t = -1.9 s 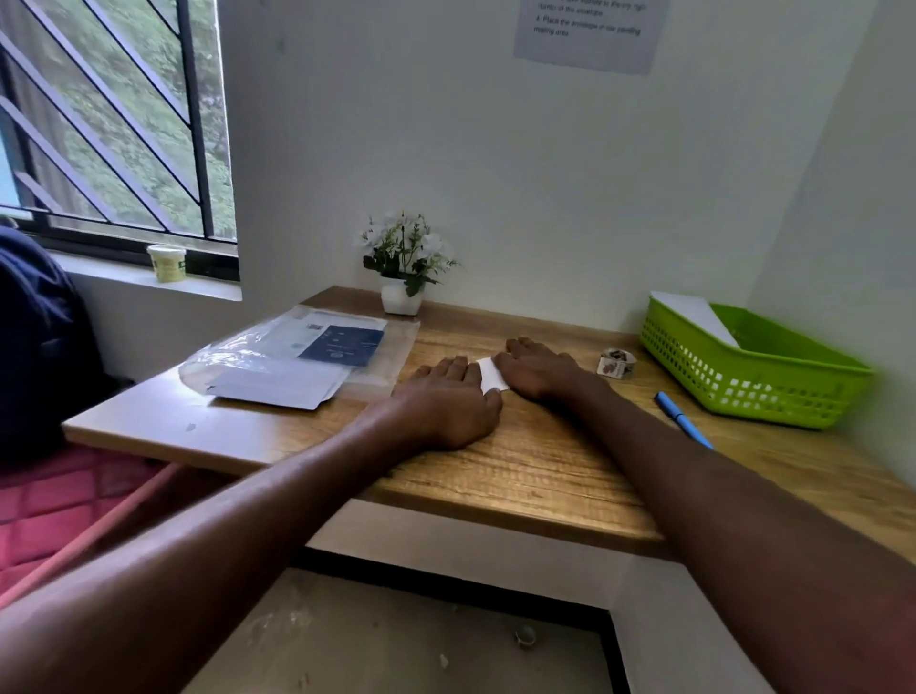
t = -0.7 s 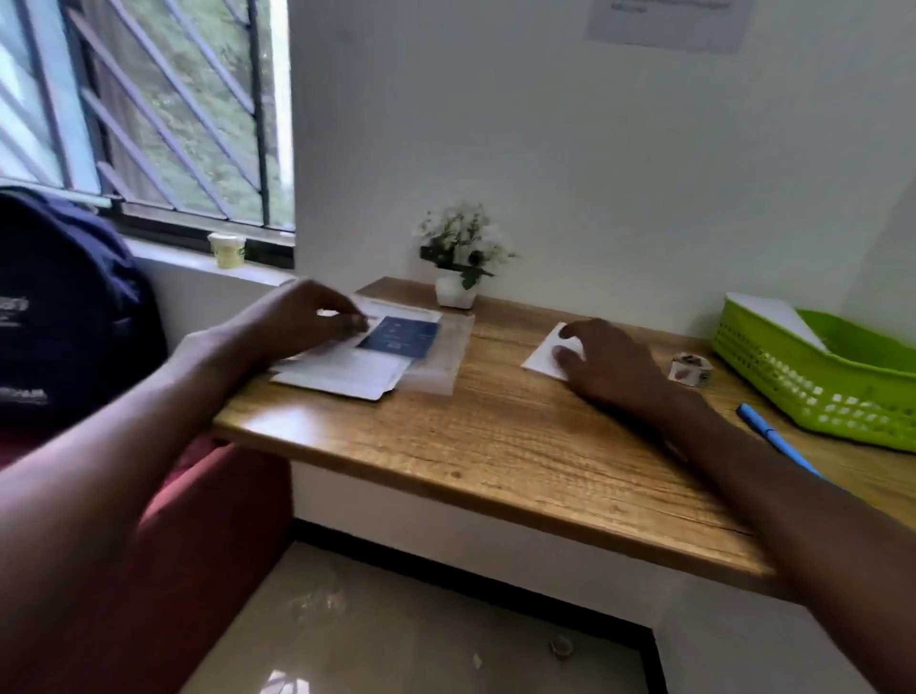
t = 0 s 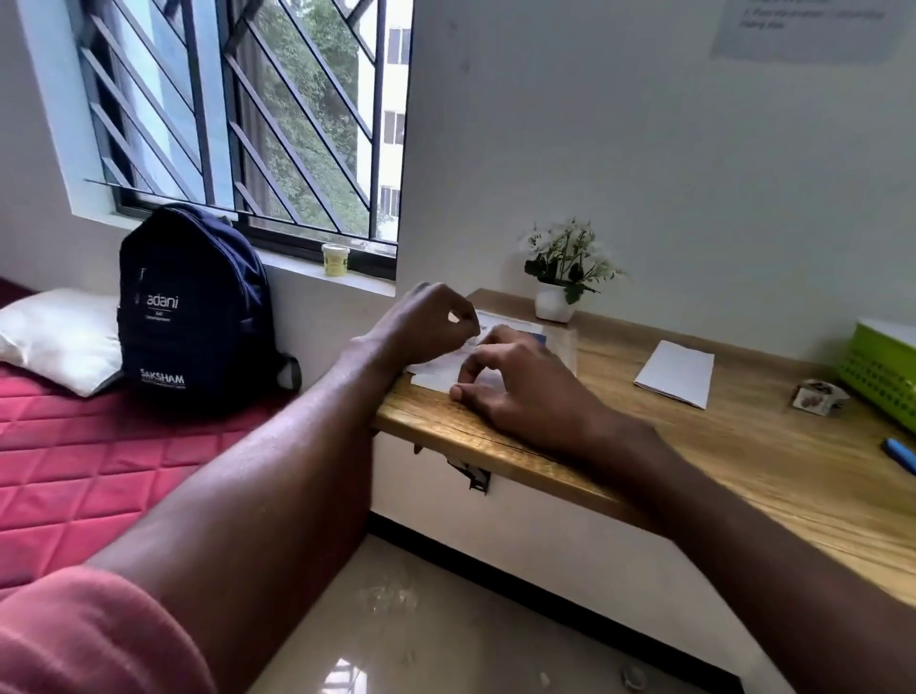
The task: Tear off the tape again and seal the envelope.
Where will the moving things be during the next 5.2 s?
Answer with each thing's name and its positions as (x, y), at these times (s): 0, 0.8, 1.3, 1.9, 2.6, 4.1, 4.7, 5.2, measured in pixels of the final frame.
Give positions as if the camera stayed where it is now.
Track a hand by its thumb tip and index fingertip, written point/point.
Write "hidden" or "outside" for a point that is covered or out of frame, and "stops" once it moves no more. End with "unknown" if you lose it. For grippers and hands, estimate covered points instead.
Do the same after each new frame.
long white envelope: (447, 372) (668, 302) (680, 406) (614, 394) (593, 413) (615, 439) stops
folded white paper: (677, 373) (677, 373) (677, 373) (701, 380) (707, 368) (766, 271) (767, 271) (739, 277)
left hand: (467, 325)/(480, 332) (523, 303)/(504, 346) (689, 273)/(675, 319) (641, 290)/(638, 294) (626, 303)/(614, 309) (667, 361)/(670, 338) (675, 354)/(663, 351) (677, 352)/(668, 350)
right hand: (449, 391)/(456, 385) (793, 230)/(772, 227) (758, 269)/(733, 266) (680, 340)/(683, 347) (665, 379)/(703, 358) (737, 308)/(740, 289) (740, 301)/(743, 281) (720, 296)/(716, 282)

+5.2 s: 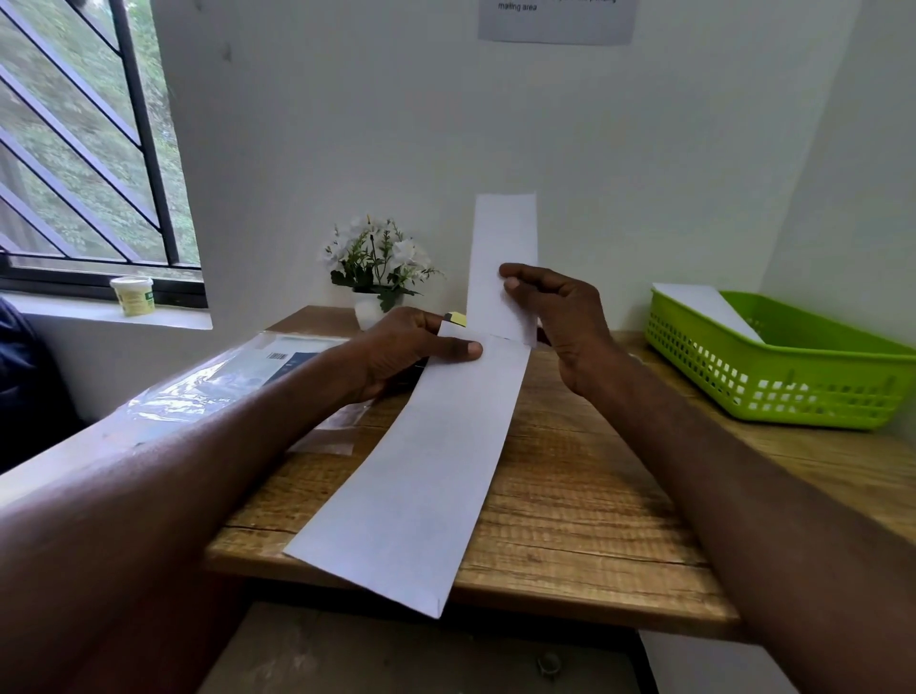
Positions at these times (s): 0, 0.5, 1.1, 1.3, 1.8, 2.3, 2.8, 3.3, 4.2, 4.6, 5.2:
long white envelope: (426, 465) (423, 458) (388, 450) stops
folded white paper: (502, 266) (491, 279) (521, 286) (523, 288) (508, 295) (503, 297) (505, 299) (500, 306) (492, 309) (488, 315) (487, 322)
right hand: (508, 285)/(505, 270) (503, 286)/(516, 275) (501, 307)/(510, 311) (509, 300)/(522, 306) (500, 310)/(514, 314) (505, 306)/(518, 312) (508, 307)/(519, 309) (506, 307)/(520, 309) (506, 308)/(516, 314) (500, 318)/(505, 321) (498, 322)/(500, 328)

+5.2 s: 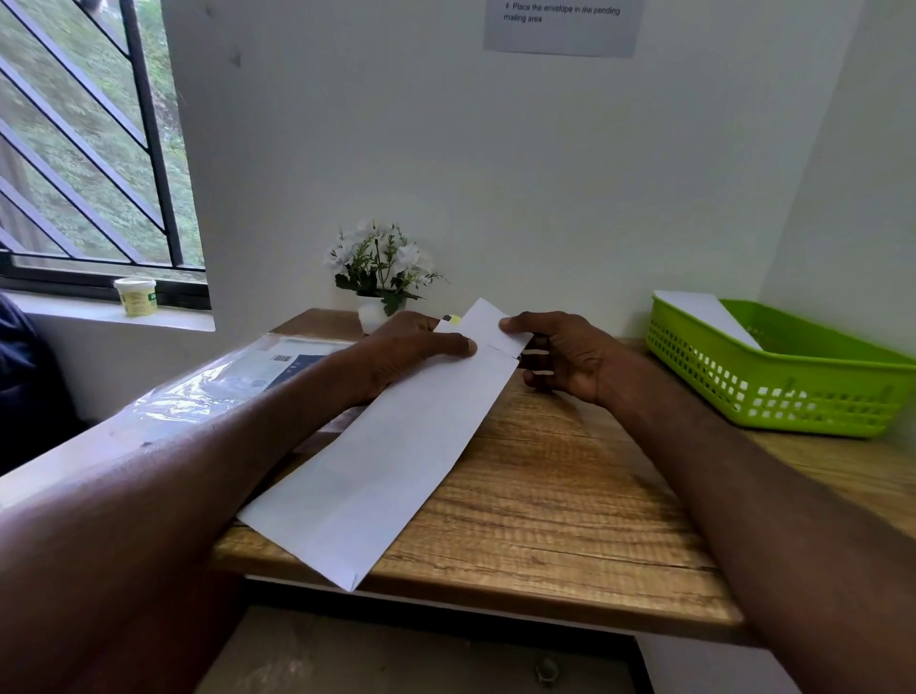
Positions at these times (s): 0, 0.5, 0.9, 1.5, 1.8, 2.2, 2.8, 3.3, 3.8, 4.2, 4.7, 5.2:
long white envelope: (386, 449) (384, 451) (391, 449) (401, 432) stops
left hand: (473, 348)/(463, 355) (473, 350)/(463, 356) (470, 341)/(463, 352) (468, 340)/(466, 349) (469, 340)/(465, 350) (467, 330)/(460, 346) (461, 321)/(463, 340) (455, 314)/(451, 335) (461, 318)/(454, 343) (462, 321)/(457, 347) (455, 315)/(446, 340) (454, 314)/(448, 338)

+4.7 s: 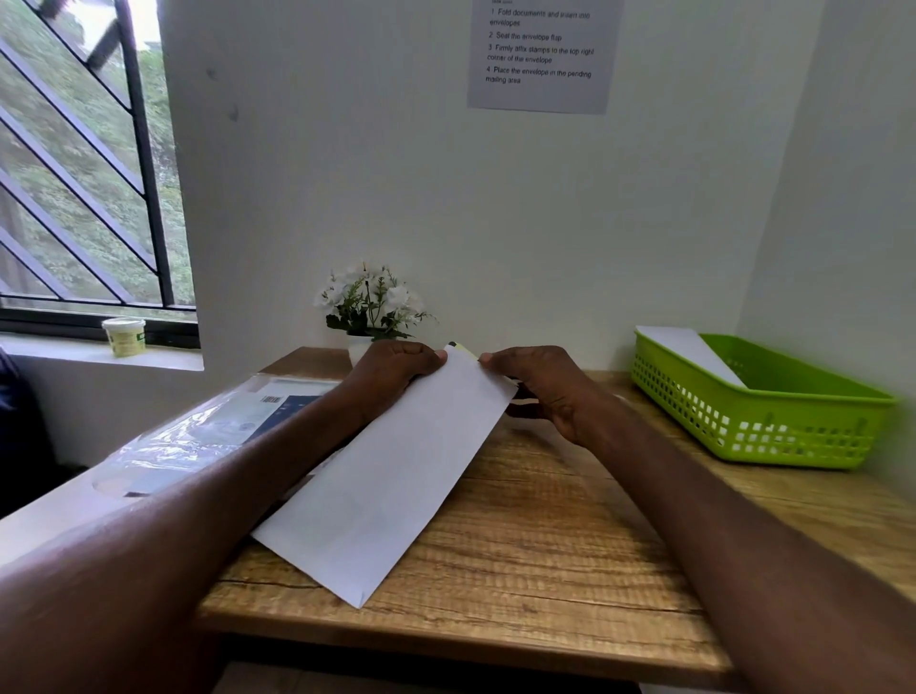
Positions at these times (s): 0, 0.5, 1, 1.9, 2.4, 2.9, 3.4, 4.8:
long white envelope: (394, 469) (394, 469) (392, 472) (414, 483) (406, 490) (401, 496) (398, 496) (416, 496)
left hand: (444, 355)/(435, 379) (443, 354)/(437, 377) (449, 357)/(439, 383) (432, 370)/(449, 365) (451, 369)/(447, 375) (442, 365)/(443, 368) stops
right hand: (481, 359)/(480, 365) (477, 366)/(480, 365) (489, 335)/(482, 375) (481, 386)/(470, 369) (469, 376)/(466, 363) (461, 378)/(464, 361) (473, 357)/(471, 352) (477, 370)/(478, 358)

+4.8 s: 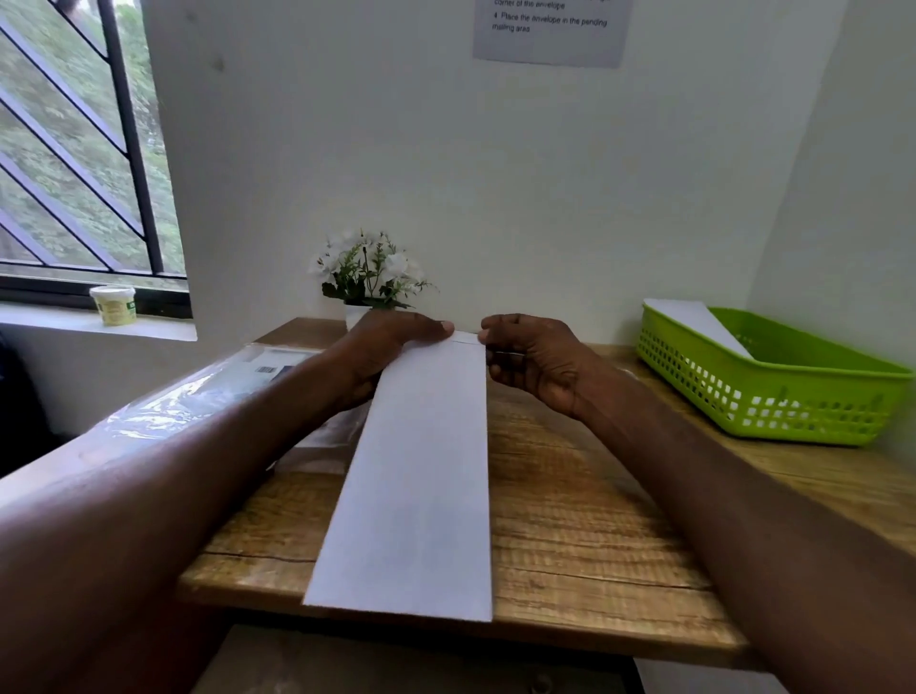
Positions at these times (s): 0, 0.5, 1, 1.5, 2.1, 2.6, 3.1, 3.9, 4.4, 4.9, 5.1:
long white envelope: (415, 469) (453, 410) (447, 369) (465, 454) (579, 468) (509, 469) (485, 465) (524, 472) stops
small tape roll: (618, 382) (618, 382) (618, 382) (618, 382) (618, 382) (618, 382) (618, 382) (618, 382) (609, 386) (552, 363) (557, 359)
left hand: (448, 333)/(446, 339) (400, 301)/(393, 309) (372, 291)/(368, 294) (342, 430)/(359, 424) (451, 446)/(444, 413) (441, 451)/(438, 409) (455, 460)/(458, 416) (545, 345)/(532, 356) (522, 358)/(531, 355) (541, 348)/(537, 339) (536, 348)/(533, 346)
right hand: (480, 340)/(480, 329) (457, 396)/(440, 397) (486, 397)/(491, 379) (609, 488)/(540, 471) (441, 444)/(448, 420) (583, 467)/(585, 431) (512, 450)/(515, 416) (621, 365)/(596, 339) (612, 391)/(594, 367) (540, 375)/(541, 339) (538, 371)/(541, 343)

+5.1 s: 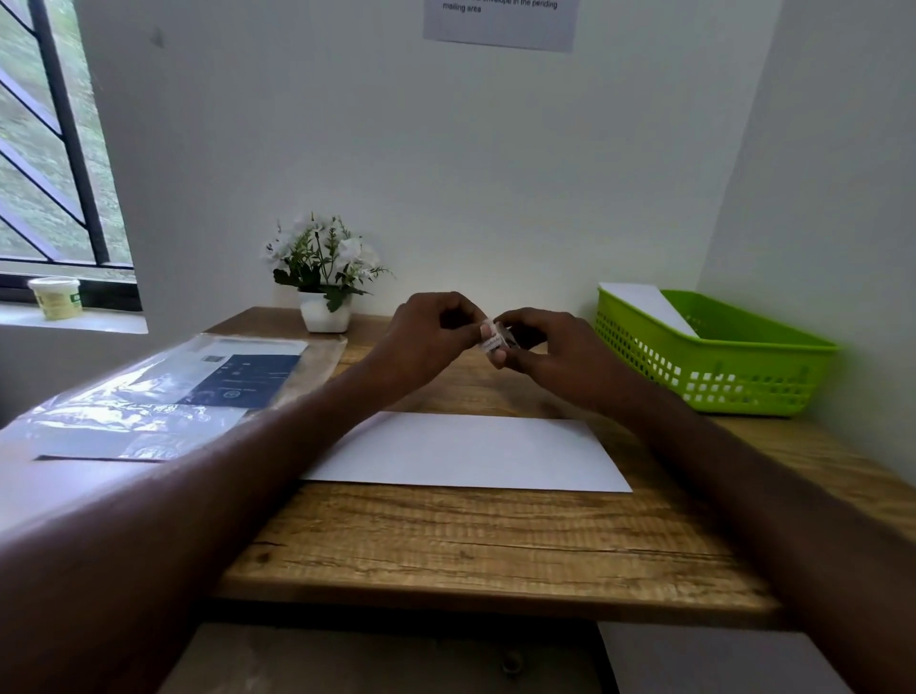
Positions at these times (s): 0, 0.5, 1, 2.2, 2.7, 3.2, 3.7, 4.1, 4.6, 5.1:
small tape roll: (508, 341) (548, 353) hidden hidden hidden hidden hidden hidden hidden hidden
small piece of tape: (492, 339) (486, 337) (492, 333) (500, 326) (499, 323) (494, 329) (494, 324) (496, 329) (494, 329) (497, 316)
right hand: (489, 353)/(494, 326) (541, 360)/(551, 364) (501, 317)/(505, 319) (497, 314)/(500, 324) (499, 312)/(501, 325) (494, 316)/(497, 328) (499, 319)/(501, 326) (499, 319)/(506, 330) (498, 315)/(508, 334) (495, 317)/(499, 323)

